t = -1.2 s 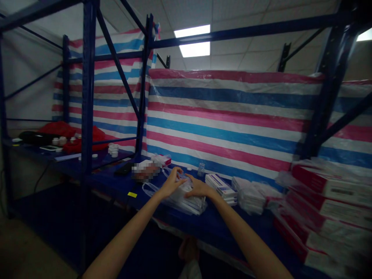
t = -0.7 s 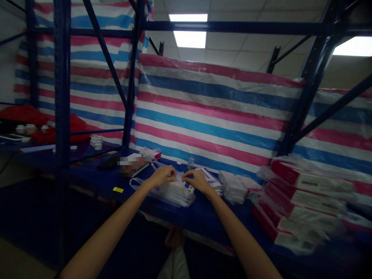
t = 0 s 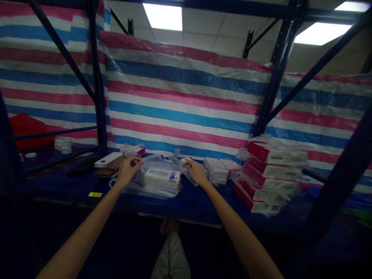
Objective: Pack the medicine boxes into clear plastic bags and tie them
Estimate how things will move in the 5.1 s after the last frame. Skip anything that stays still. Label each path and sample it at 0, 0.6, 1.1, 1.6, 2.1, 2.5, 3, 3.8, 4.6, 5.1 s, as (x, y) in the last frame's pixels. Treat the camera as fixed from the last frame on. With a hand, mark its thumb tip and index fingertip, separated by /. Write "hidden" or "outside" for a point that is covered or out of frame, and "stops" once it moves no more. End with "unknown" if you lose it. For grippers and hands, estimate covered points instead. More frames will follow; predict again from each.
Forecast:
stack of white and blue medicine boxes: (163, 181) (163, 181) (163, 181) (163, 181) (163, 181) (163, 181) (163, 181) (161, 177) (191, 140) (197, 143)
clear plastic bag: (161, 172) (154, 174) (158, 187) (159, 186) (160, 186) (160, 186) (159, 188) (160, 188) (180, 176) (154, 182)
left hand: (143, 161)/(142, 161) (156, 176)/(159, 173) (141, 174)/(146, 169) (143, 168)/(148, 167) (148, 170)/(150, 168) (147, 171)/(149, 173) (144, 172)/(143, 177) (146, 177)/(150, 173) (185, 178)/(184, 166) (141, 184)/(150, 173)
right hand: (186, 165)/(182, 165) (160, 176)/(156, 169) (175, 188)/(177, 193) (186, 180)/(182, 171) (180, 176)/(175, 176) (183, 187)/(177, 179) (189, 199)/(175, 196) (163, 183)/(161, 158) (192, 138)/(200, 134) (195, 140)/(205, 134)

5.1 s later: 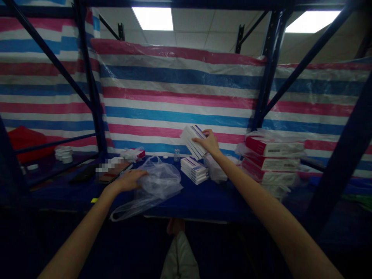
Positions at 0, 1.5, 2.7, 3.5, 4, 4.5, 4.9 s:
stack of white and blue medicine boxes: (195, 142) (198, 157) stops
clear plastic bag: (156, 184) (157, 184) (160, 185) (163, 198) (161, 196) (154, 186) (157, 188)
left hand: (143, 187)/(151, 176) (132, 152)/(130, 144) (152, 184)/(146, 170) (132, 223)/(138, 218) (133, 178)/(136, 178) (113, 179)/(118, 172) (141, 212)/(153, 197)
right hand: (193, 139)/(202, 133) (183, 158)/(185, 159) (180, 181)/(173, 190) (195, 183)/(192, 185) (185, 179)/(185, 179) (176, 175)/(178, 170) (175, 179)/(177, 172)

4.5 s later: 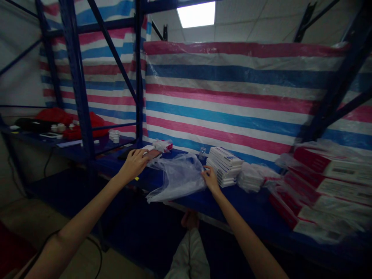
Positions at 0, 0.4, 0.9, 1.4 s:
clear plastic bag: (179, 177) (182, 180) (177, 181) (186, 173)
left hand: (150, 162)/(154, 158) (168, 196)/(179, 186) (160, 191)/(172, 183) (167, 178)/(179, 173)
right hand: (202, 172)/(203, 167) (200, 175)/(202, 170) (192, 190)/(188, 182) (198, 177)/(197, 168)

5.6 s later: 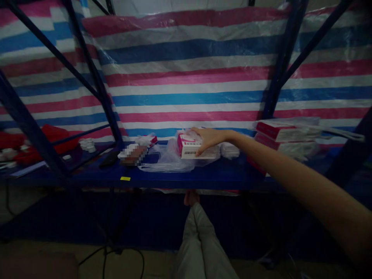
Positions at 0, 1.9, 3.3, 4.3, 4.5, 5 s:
pink and white medicine boxes: (196, 145) (184, 160) stops
clear plastic bag: (198, 146) (182, 153) (179, 154) (177, 162) stops
right hand: (198, 155)/(187, 133) (186, 150)/(185, 150) (195, 148)/(193, 148) (200, 162)/(197, 159) (203, 162)/(199, 159) (196, 154)/(193, 154)

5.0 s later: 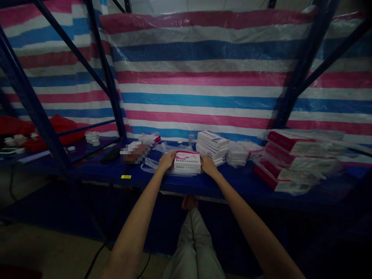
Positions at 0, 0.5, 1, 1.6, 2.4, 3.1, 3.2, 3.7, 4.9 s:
pink and white medicine boxes: (187, 163) (186, 161) (187, 161) (189, 159) (190, 149) (235, 167) (238, 175) (241, 174) (241, 174)
clear plastic bag: (180, 168) (180, 168) (180, 168) (183, 165) (182, 161) (179, 156) (182, 156) (186, 150) (183, 156)
left hand: (176, 152)/(177, 152) (171, 163)/(175, 158) (176, 156)/(178, 154) (181, 159)/(180, 151) (174, 154)/(173, 146) (195, 165)/(192, 160) (192, 152)/(191, 153) (188, 142)/(187, 128) (189, 175)/(181, 158)
right hand: (200, 158)/(197, 157) (201, 158)/(195, 152) (199, 159)/(195, 150) (195, 171)/(192, 151) (194, 161)/(199, 146) (242, 179)/(240, 159) (244, 185)/(240, 166) (223, 168)/(221, 153) (196, 138)/(190, 141)

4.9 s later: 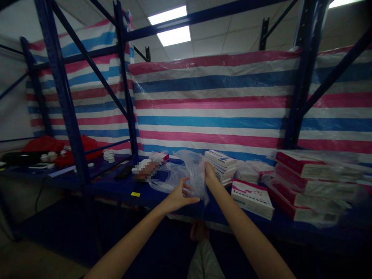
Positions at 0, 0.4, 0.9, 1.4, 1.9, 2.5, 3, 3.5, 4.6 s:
clear plastic bag: (191, 175) (186, 180) (188, 184) (185, 188) (180, 170) (181, 167) (180, 175) stops
left hand: (197, 196)/(189, 177) (184, 172)/(185, 173) (188, 183)/(188, 184) (188, 179)/(189, 177) (179, 150)/(180, 153) (172, 146)/(173, 138) (173, 172)/(173, 173) (169, 154)/(171, 162) (174, 155)/(175, 156)
right hand: (203, 158)/(197, 161) (206, 181)/(206, 168) (192, 183)/(190, 184) (192, 187)/(190, 187) (199, 155)/(199, 155) (202, 167)/(200, 165) (201, 184)/(197, 185) (193, 159)/(192, 159) (190, 160)/(190, 161)

